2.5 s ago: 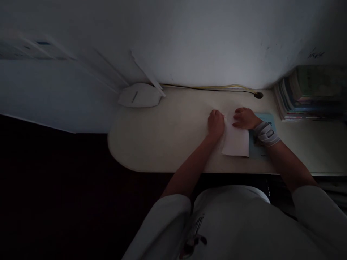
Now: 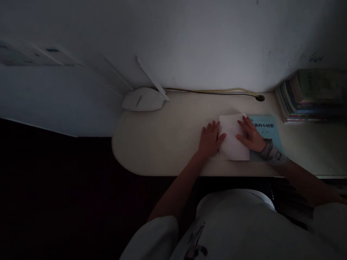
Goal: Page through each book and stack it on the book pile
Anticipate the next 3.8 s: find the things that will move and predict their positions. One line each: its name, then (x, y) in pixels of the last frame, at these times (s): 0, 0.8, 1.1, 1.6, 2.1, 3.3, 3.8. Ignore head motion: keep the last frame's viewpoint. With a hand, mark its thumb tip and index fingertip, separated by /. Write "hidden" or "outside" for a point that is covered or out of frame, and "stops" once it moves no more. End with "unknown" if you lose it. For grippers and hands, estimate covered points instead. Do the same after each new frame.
light blue illustrated book: (250, 138) (248, 138) (248, 137) (248, 138) (246, 138) (246, 135) (243, 139)
left hand: (224, 133)/(218, 123) (225, 135)/(219, 123) (249, 146)/(238, 128) (228, 127)/(223, 120) (218, 119)/(214, 119) (247, 139)/(247, 121) (222, 122)/(221, 128)
right hand: (234, 139)/(236, 124) (233, 133)/(238, 118) (237, 126)/(238, 117) (239, 123)/(241, 115) (239, 123)/(241, 115) (255, 139)/(255, 125) (275, 125)/(268, 125)

